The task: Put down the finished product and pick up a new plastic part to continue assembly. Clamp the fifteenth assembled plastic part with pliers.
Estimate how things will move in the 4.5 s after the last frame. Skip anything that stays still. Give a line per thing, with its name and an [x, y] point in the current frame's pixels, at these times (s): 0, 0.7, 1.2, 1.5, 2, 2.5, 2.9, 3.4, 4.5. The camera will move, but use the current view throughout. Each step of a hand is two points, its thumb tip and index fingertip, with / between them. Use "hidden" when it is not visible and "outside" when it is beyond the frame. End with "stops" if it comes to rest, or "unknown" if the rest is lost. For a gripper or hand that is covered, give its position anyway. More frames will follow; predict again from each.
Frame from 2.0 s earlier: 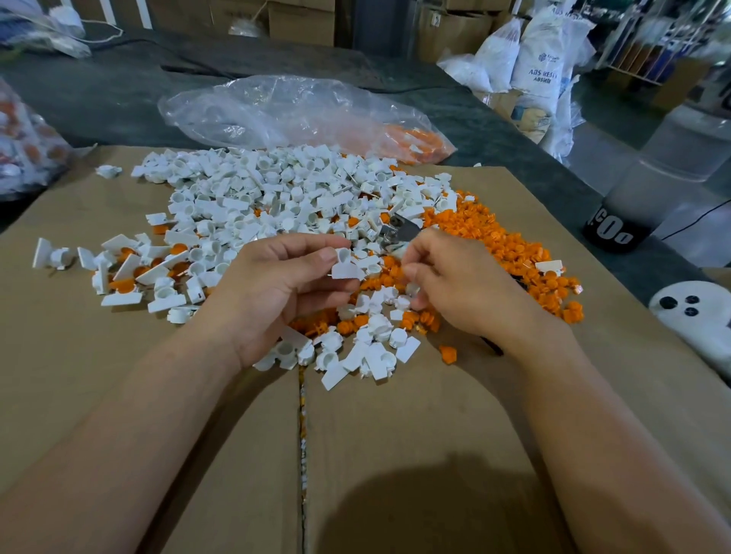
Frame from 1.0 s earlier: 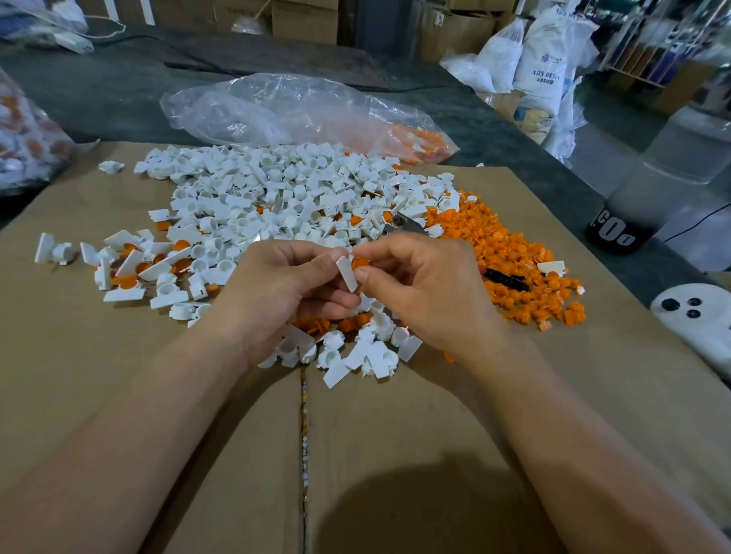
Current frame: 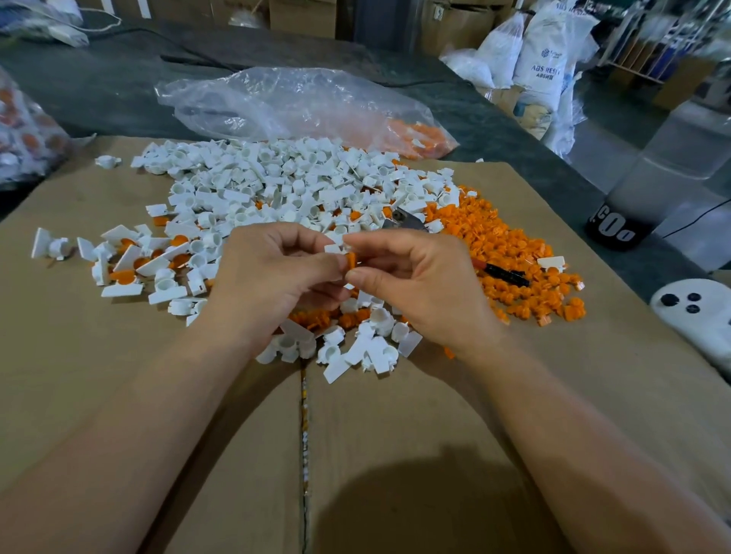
white plastic housing: [337, 254] [337, 258] [338, 255] [338, 255] [335, 259] [337, 260] [338, 260] [335, 256] [313, 225]
orange plastic cap: [351, 259] [353, 261] [353, 262] [353, 262] [349, 260] [353, 263] [354, 263] [348, 257] [325, 221]
left hand: [349, 261]/[342, 258] [350, 268]/[345, 264] [352, 270]/[344, 264] [352, 268]/[345, 264] [347, 269]/[340, 263] [353, 274]/[345, 269] [350, 273]/[345, 268] [345, 265]/[338, 258] [325, 226]/[318, 224]
right hand: [346, 276]/[339, 225] [349, 269]/[341, 231] [351, 271]/[345, 230] [347, 273]/[343, 237] [350, 276]/[338, 240] [346, 271]/[340, 231] [349, 273]/[343, 243] [427, 254]/[454, 217] [432, 248]/[419, 239]

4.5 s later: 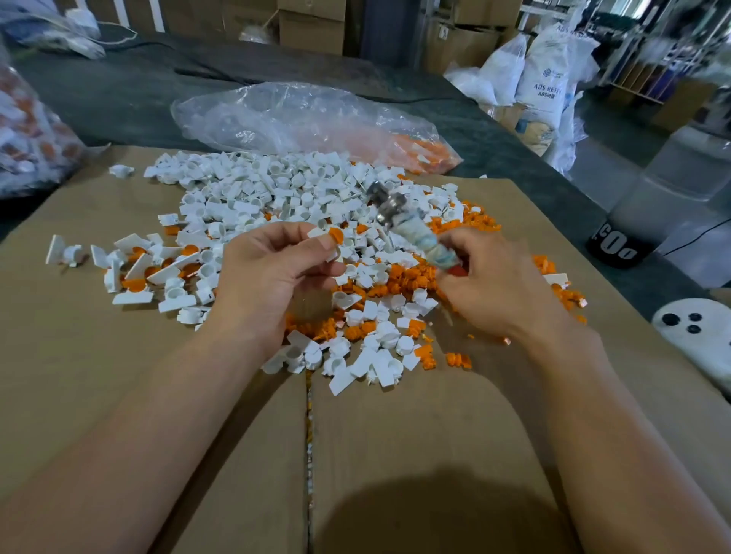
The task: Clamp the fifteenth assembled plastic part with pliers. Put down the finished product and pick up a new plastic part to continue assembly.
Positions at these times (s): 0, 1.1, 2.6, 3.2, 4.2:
pliers with red and black handles: [420, 236] [391, 261] [376, 264] [440, 249] [443, 262]
left hand: [335, 240]/[328, 238] [338, 234]/[329, 230] [320, 236]/[314, 232] [214, 246]/[247, 224] [297, 277]/[319, 265]
right hand: [437, 263]/[425, 254] [399, 299]/[415, 293] [370, 288]/[402, 294] [418, 270]/[460, 249] [412, 284]/[458, 257]

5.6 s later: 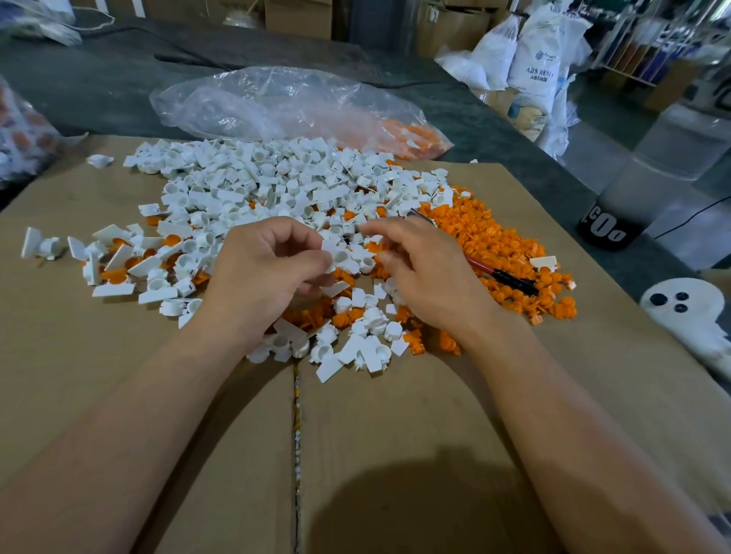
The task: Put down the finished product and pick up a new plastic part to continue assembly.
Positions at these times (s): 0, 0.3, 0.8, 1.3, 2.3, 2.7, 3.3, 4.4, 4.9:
orange plastic cap: [373, 247] [372, 241] [345, 251] [346, 247] [345, 248] [345, 253] [342, 258] stops
left hand: [329, 259]/[330, 254] [331, 253]/[340, 242] [340, 259]/[334, 249] [338, 254]/[337, 245] [338, 247]/[342, 244] [340, 256]/[341, 248] [342, 269]/[336, 260] [344, 274]/[341, 270] [341, 266]/[336, 260]
right hand: [377, 247]/[356, 226] [363, 248]/[363, 235] [343, 255]/[346, 250] [347, 248]/[349, 252] [341, 252]/[350, 255] [339, 267]/[336, 231] [342, 269]/[345, 218] [344, 271]/[339, 236] [346, 256]/[336, 245]

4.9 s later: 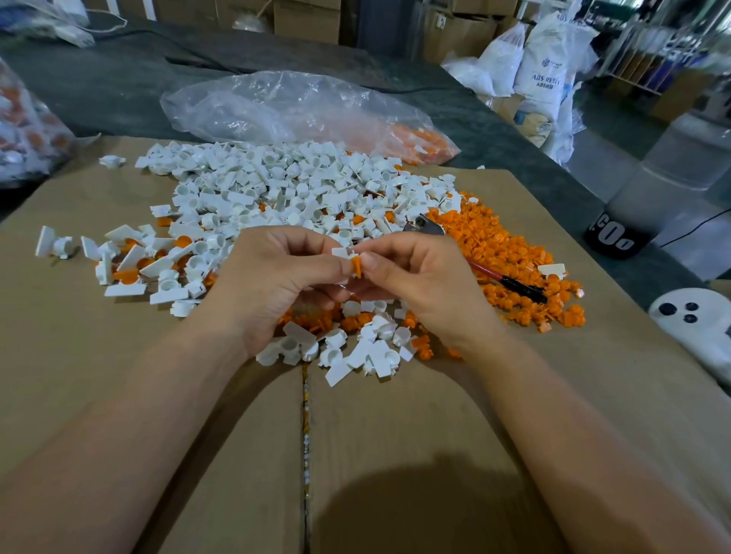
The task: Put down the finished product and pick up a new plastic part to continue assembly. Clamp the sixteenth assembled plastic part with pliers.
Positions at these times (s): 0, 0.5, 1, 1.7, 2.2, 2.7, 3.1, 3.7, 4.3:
pliers with red and black handles: [477, 266] [477, 266] [477, 266] [477, 266] [435, 257] [445, 251] [447, 205] [381, 241] [382, 249]
white plastic housing: [342, 258] [344, 260] [338, 261] [340, 264] [334, 253] [333, 250] [323, 236] [303, 217] [306, 219]
orange plastic cap: [356, 266] [360, 269] [354, 265] [355, 268] [348, 253] [347, 252] [337, 235] [318, 215] [320, 218]
left hand: [351, 270]/[347, 264] [356, 272]/[352, 268] [352, 277]/[347, 269] [352, 278]/[348, 270] [347, 263]/[338, 258] [349, 263]/[340, 256] [339, 241]/[328, 236] [316, 216]/[310, 217] [320, 217]/[314, 218]
right hand: [356, 260]/[348, 250] [358, 266]/[352, 258] [350, 275]/[347, 225] [348, 279]/[341, 241] [433, 284]/[469, 254] [451, 279]/[470, 269] [452, 234]/[452, 233] [400, 281]/[383, 239] [390, 290]/[385, 278]

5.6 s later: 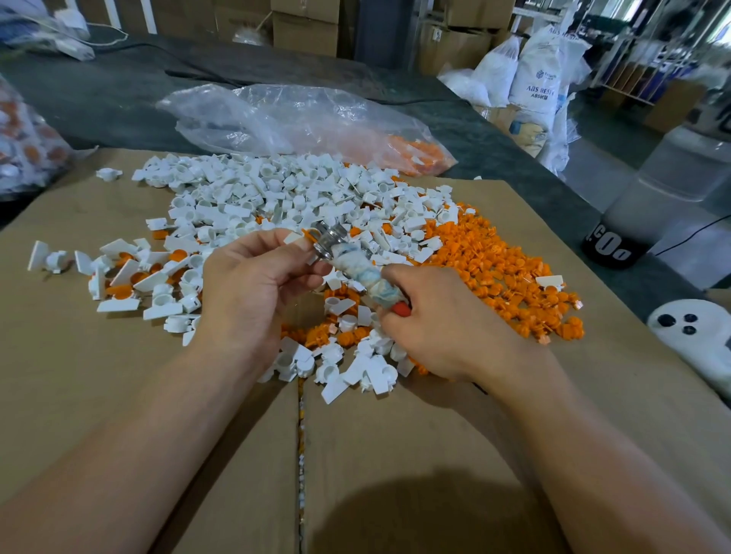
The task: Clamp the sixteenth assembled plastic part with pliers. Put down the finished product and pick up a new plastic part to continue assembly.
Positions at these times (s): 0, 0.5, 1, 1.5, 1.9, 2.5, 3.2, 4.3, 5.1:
pliers with red and black handles: [363, 271] [359, 272] [360, 268] [439, 239] [448, 251] [442, 259] [443, 243] stops
left hand: [311, 241]/[307, 240] [310, 247]/[306, 244] [305, 244]/[296, 241] [185, 235]/[210, 210] [229, 246]/[252, 213] [307, 277]/[319, 263] [334, 253]/[333, 257] [328, 263]/[329, 252] [339, 272]/[346, 258]
right hand: [373, 307]/[393, 314] [371, 309]/[385, 311] [362, 299]/[383, 305] [422, 262]/[454, 232] [426, 270]/[468, 245] [414, 278]/[460, 258] [389, 284]/[392, 282] [391, 292]/[369, 274] [354, 273]/[345, 260]

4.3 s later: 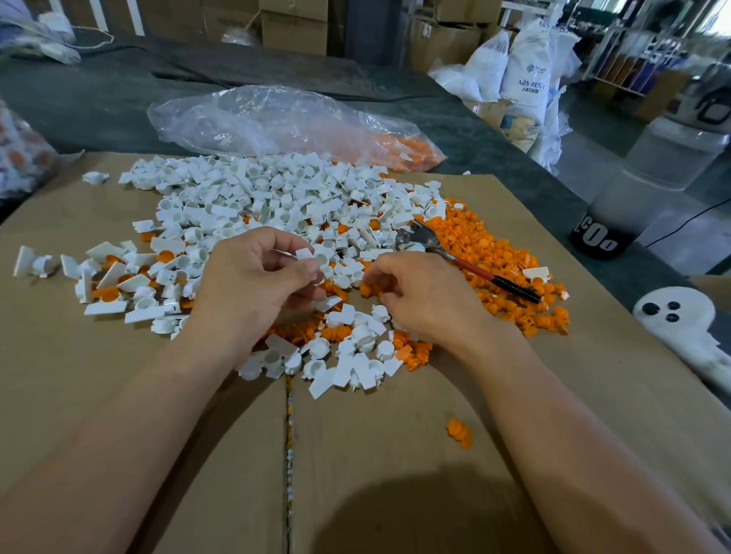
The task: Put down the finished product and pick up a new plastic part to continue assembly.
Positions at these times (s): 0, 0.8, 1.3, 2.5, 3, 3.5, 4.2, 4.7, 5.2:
white plastic housing: [307, 258] [318, 263] [325, 265] [321, 263] [322, 264] [322, 271] [319, 267] [320, 266] [329, 265]
orange plastic cap: hidden [333, 269] [336, 272] [335, 270] [338, 274] [338, 276] [334, 268] [336, 268] [346, 277]
left hand: [314, 261]/[315, 250] [326, 270]/[331, 256] [333, 271]/[337, 255] [329, 277]/[336, 264] [334, 273]/[332, 272] [335, 281]/[331, 278] [331, 275]/[325, 269] [333, 276]/[330, 269] [343, 273]/[342, 269]
right hand: [379, 288]/[358, 271] [340, 270]/[331, 258] [341, 272]/[332, 267] [326, 286]/[325, 258] [326, 296]/[329, 253] [330, 289]/[322, 251] [344, 285]/[325, 240] [342, 268]/[327, 247] [346, 275]/[338, 263]

